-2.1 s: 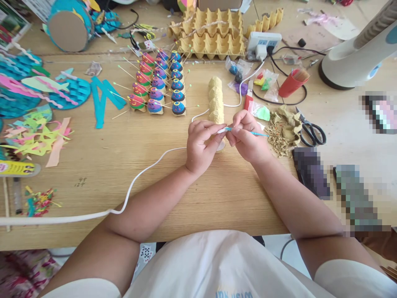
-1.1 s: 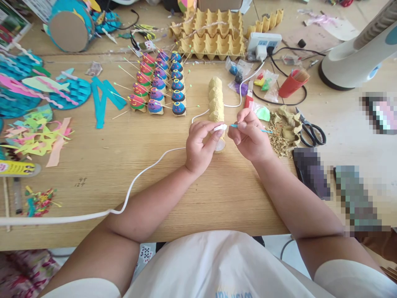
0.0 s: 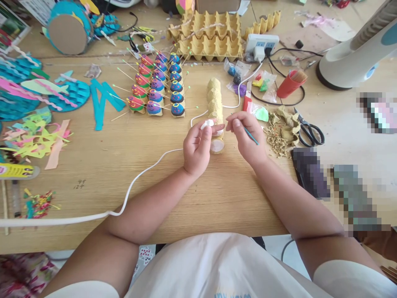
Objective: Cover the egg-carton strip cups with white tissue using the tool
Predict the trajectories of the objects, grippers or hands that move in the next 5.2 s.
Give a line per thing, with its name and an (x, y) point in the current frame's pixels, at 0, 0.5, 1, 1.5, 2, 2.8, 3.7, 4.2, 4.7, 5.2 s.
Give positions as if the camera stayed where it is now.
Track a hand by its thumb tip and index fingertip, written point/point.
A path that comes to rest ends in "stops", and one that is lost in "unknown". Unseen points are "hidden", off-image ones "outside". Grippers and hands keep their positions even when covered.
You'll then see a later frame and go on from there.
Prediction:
thin blue craft tool: (248, 132) (244, 136) (260, 126) (263, 129) (250, 132) (250, 141) (245, 137) (250, 140) (252, 136) (236, 130)
small piece of white tissue: (208, 124) (214, 130) (209, 126) (214, 128) (229, 129) (226, 131) (222, 130) (222, 132) (217, 126) (211, 124)
left hand: (209, 128)/(215, 120) (215, 134)/(217, 123) (209, 130)/(213, 120) (216, 131)/(215, 121) (228, 137)/(218, 120) (223, 134)/(228, 129) (219, 129)/(219, 130) (213, 127)/(221, 132) (206, 121)/(209, 130) (204, 117)/(206, 120)
right hand: (232, 118)/(230, 125) (227, 122)/(229, 132) (247, 106)/(240, 118) (250, 105)/(242, 123) (232, 121)/(229, 133) (232, 123)/(231, 141) (223, 126)/(226, 136) (229, 121)/(229, 142) (242, 110)/(232, 127) (220, 125)/(227, 125)

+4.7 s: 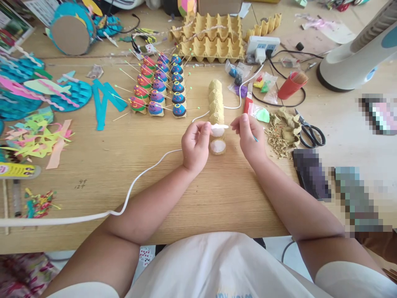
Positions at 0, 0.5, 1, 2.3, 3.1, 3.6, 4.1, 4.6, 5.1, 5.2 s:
thin blue craft tool: (254, 137) (237, 131) (241, 126) (241, 131) (243, 132) (246, 130) (251, 134) (245, 131) hidden hidden
left hand: (208, 121)/(210, 131) (205, 118)/(207, 121) (210, 121)/(212, 124) (213, 121)/(213, 121) (214, 122)/(203, 108) (209, 110)/(221, 121) (213, 113)/(224, 128) (215, 114)/(225, 129) (218, 117)/(223, 130) (215, 114)/(223, 131)
right hand: (244, 111)/(233, 128) (222, 126)/(228, 126) (226, 127)/(235, 124) (223, 125)/(231, 129) (227, 120)/(233, 128) (230, 116)/(237, 126) (233, 114)/(235, 127) (230, 113)/(229, 132) (227, 122)/(228, 134) (226, 123)/(229, 135)

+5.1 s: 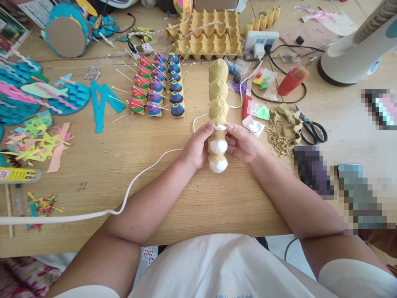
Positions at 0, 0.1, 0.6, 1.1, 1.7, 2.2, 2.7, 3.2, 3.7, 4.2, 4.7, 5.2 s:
left hand: (216, 116)/(221, 129) (213, 113)/(222, 130) (217, 117)/(223, 128) (219, 119)/(221, 130) (220, 123)/(222, 130) (213, 115)/(221, 129) (215, 117)/(222, 129) (223, 124)/(217, 132) (215, 116)/(219, 129) (221, 123)/(217, 131) (217, 120)/(219, 130) (220, 123)/(217, 132)

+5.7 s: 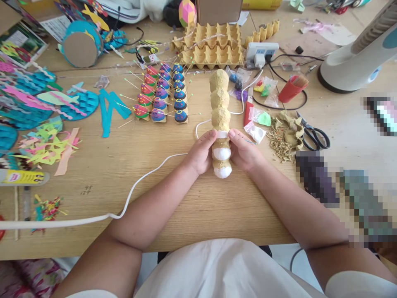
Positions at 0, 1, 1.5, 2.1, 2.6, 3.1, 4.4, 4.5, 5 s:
left hand: (217, 121)/(225, 134) (224, 127)/(220, 137) (225, 129)/(222, 136) (226, 129)/(222, 138) (223, 130)/(223, 136) (222, 128)/(222, 135) (214, 121)/(220, 133) (215, 122)/(219, 134) (218, 128)/(216, 137)

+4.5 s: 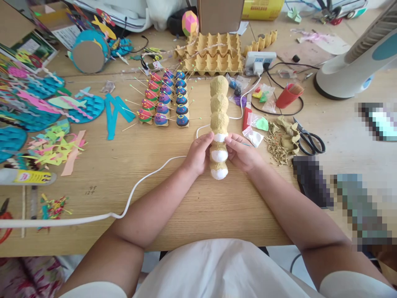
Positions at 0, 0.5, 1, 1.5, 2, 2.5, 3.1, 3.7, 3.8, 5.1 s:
left hand: (214, 128)/(218, 139) (217, 133)/(215, 141) (221, 133)/(219, 140) (222, 134)/(219, 142) (222, 136)/(216, 146) (219, 135)/(214, 143) (218, 133)/(217, 141) (221, 134)/(217, 143) (220, 134)/(216, 143) (217, 133)/(219, 140)

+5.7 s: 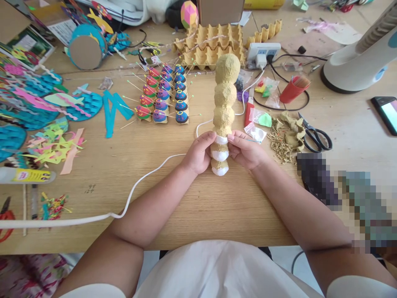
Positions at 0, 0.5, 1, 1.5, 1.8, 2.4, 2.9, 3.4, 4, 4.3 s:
yellow egg-carton strip: (223, 118) (221, 119) (222, 120) (219, 123) stops
small piece of white tissue: (221, 140) (219, 138) (219, 137) (220, 138) (220, 139) (220, 136) (221, 139) (221, 136) (224, 134) (221, 131)
left hand: (214, 127)/(216, 140) (224, 134)/(213, 141) (216, 125)/(220, 136) (218, 127)/(219, 136) (225, 130)/(221, 137) (214, 119)/(224, 134) (220, 132)/(218, 139) (214, 120)/(223, 134) (215, 123)/(221, 133) (217, 125)/(221, 131)
right hand: (228, 133)/(231, 141) (224, 134)/(231, 143) (226, 131)/(229, 141) (221, 132)/(228, 142) (221, 134)/(228, 142) (224, 127)/(229, 139) (222, 133)/(231, 143) (226, 125)/(227, 138) (226, 126)/(231, 138) (225, 128)/(228, 138)

